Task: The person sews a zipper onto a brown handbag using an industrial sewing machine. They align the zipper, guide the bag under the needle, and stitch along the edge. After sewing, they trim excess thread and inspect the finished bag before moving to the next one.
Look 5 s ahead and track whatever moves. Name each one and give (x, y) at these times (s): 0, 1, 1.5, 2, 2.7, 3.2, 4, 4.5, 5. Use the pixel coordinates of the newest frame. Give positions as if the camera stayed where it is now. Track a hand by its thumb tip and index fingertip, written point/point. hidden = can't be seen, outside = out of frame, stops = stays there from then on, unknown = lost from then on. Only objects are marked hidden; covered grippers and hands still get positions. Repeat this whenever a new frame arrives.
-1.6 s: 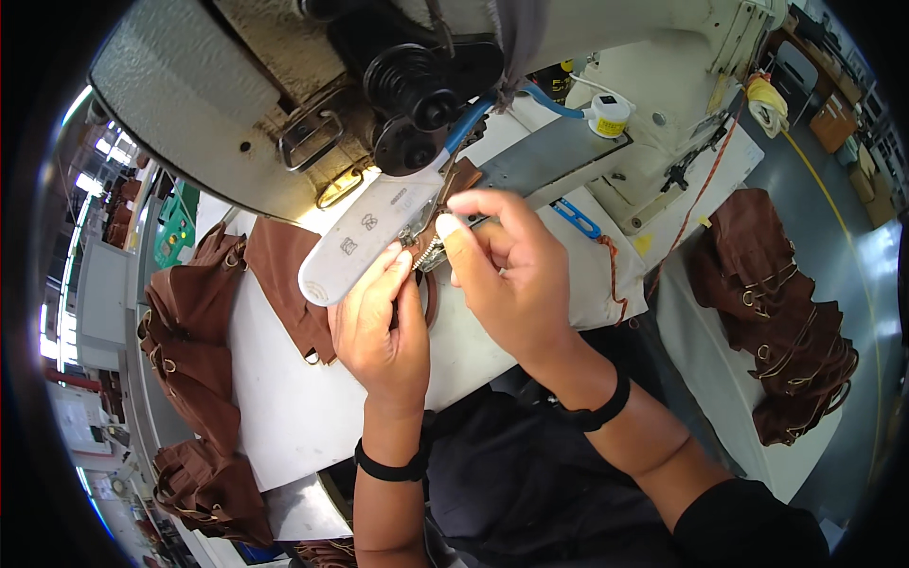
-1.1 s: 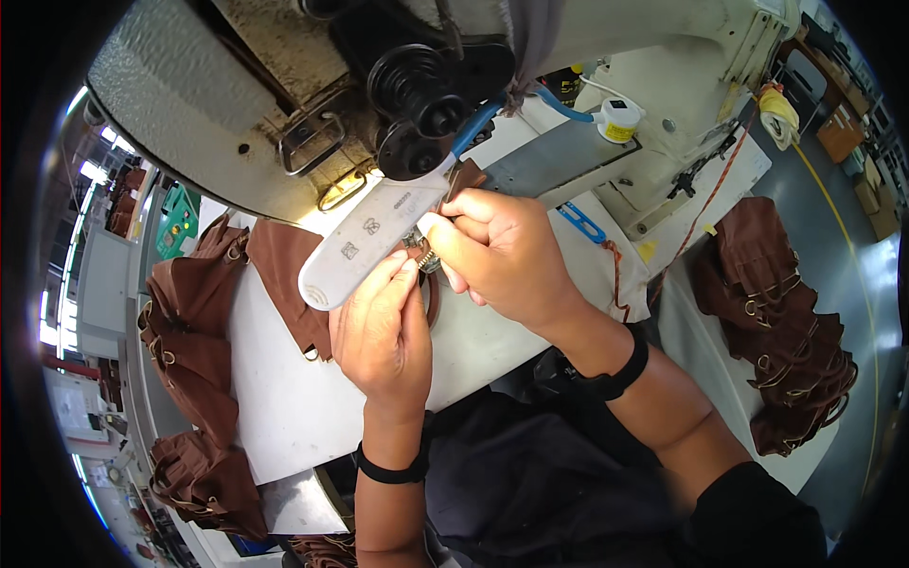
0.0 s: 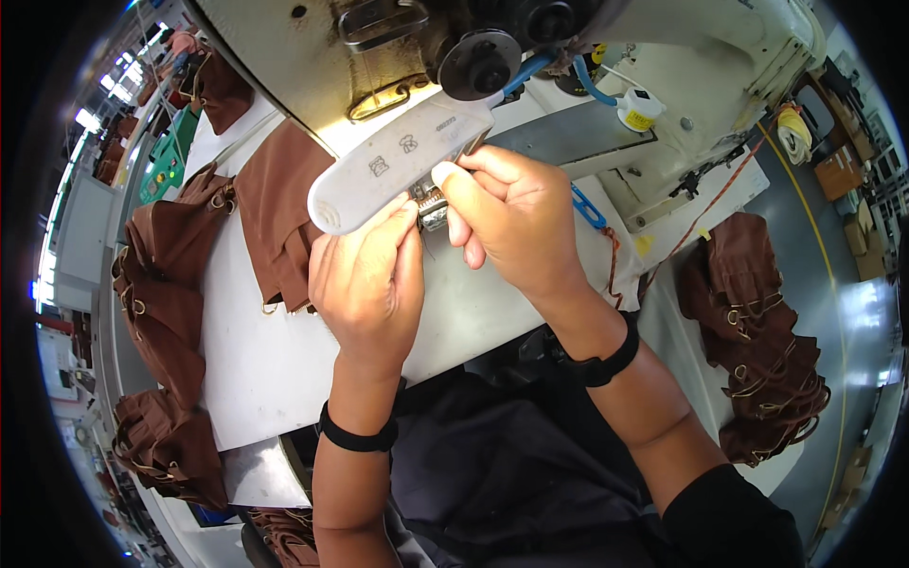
brown handbag with zipper: (301, 216) (313, 187) (313, 187) (301, 210) (301, 217) (297, 216) (308, 206) (297, 205) (287, 207)
left hand: (406, 222)/(410, 209) (401, 232)/(413, 207) (403, 233)/(412, 204) (381, 236)/(403, 210) (383, 234)/(404, 204) (384, 231)/(403, 203) (395, 225)/(413, 195) (422, 236)/(413, 200) (404, 246)/(411, 216)

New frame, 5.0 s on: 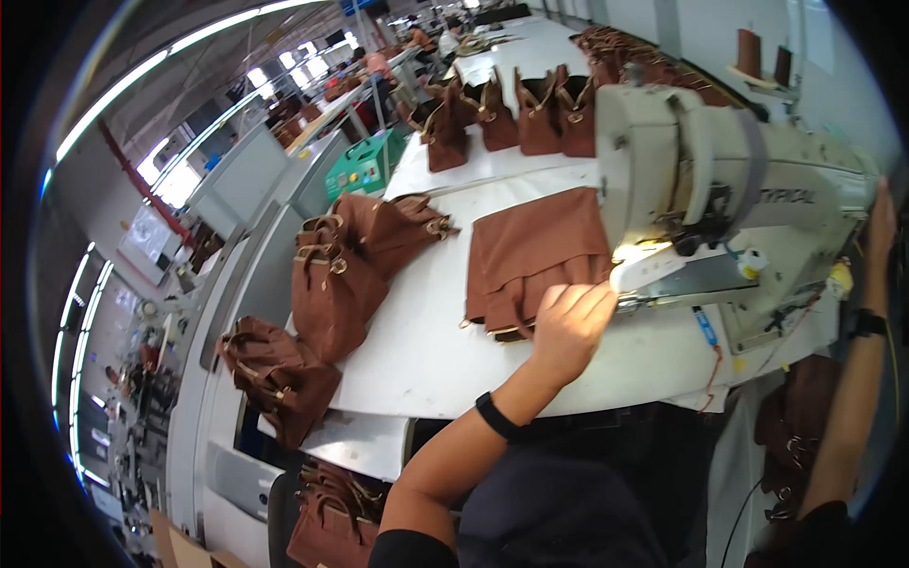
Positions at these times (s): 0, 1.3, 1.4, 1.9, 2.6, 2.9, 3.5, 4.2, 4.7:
brown handbag with zipper: (537, 258) (568, 360) (585, 377) (570, 392) (581, 393) (580, 391) (581, 391) (582, 387) (578, 376)
left hand: (603, 313)/(616, 296) (602, 284)/(604, 280) (603, 294)/(606, 288) (589, 309)/(594, 291) (600, 293)/(600, 292) (596, 284)/(600, 286) (599, 286)/(604, 288) (617, 287)/(617, 278) (610, 269)/(616, 267)
right hand: (882, 182)/(874, 181) (648, 275)/(635, 281) (647, 275)/(637, 282) (661, 356)/(648, 347) (632, 360)/(612, 360) (624, 374)/(616, 385) (636, 376)/(623, 394) (633, 373)/(627, 389) (632, 352)/(643, 389)

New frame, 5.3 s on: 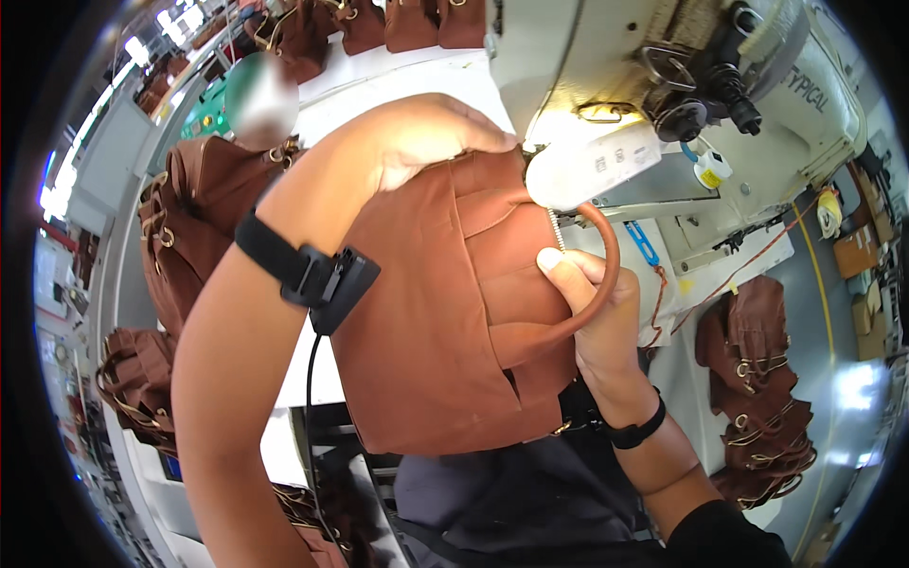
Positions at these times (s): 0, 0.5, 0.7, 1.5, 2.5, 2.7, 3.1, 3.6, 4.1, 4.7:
brown handbag with zipper: (454, 305) (462, 311) (480, 323) (476, 305) (521, 327) (513, 337) (498, 338) (487, 293) (474, 281) (473, 263)
left hand: (514, 145)/(509, 145) (489, 142)/(479, 126) (489, 222)/(488, 182) (517, 305)/(497, 235) (512, 362)/(532, 312) (512, 344)/(525, 302) (472, 329)/(481, 260) (596, 417)/(530, 291) (591, 402)/(528, 270) (581, 359)/(522, 231)
right hand: (547, 253)/(555, 294) (551, 257)/(540, 281) (569, 293)/(548, 301) (550, 334)/(545, 357) (554, 363)/(548, 400) (551, 370)/(558, 399) (559, 361)/(553, 396) (557, 380)/(559, 422) (551, 363)/(558, 404) (544, 321)/(553, 370)

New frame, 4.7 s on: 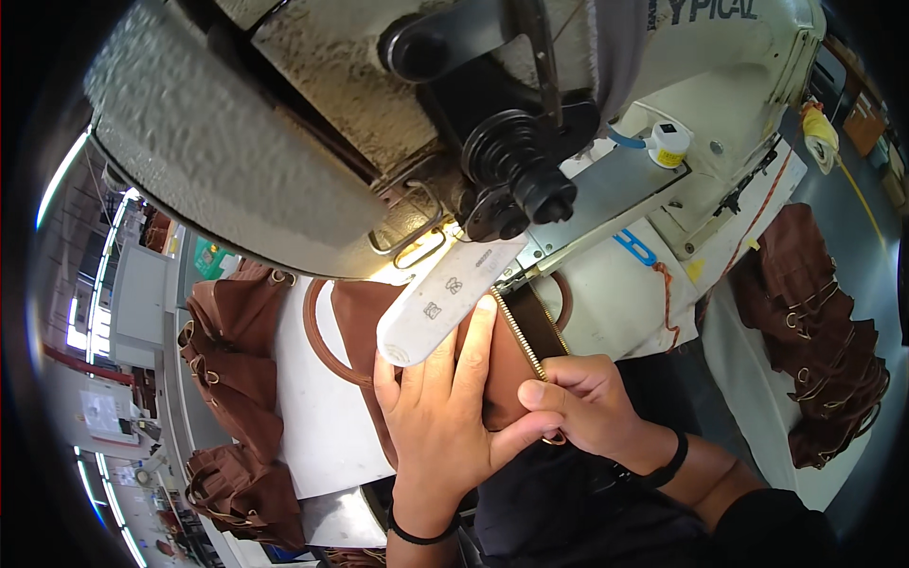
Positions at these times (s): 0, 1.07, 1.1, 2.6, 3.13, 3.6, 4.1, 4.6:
brown handbag with zipper: (440, 355) (394, 323) (393, 319) (382, 328) (376, 318) (379, 321) (384, 324) (386, 326)
left hand: (566, 412)/(478, 308) (515, 331)/(456, 280) (512, 326)/(453, 277) (466, 322)/(469, 303) (461, 307)/(457, 287) (461, 302)/(460, 284) (457, 296)/(458, 279) (452, 287)/(453, 273)
right hand: (522, 386)/(549, 422) (489, 298)/(509, 343) (488, 293)/(508, 340) (491, 301)/(484, 321) (493, 288)/(481, 314) (506, 283)/(491, 300) (485, 252)/(487, 270) (483, 249)/(486, 269)

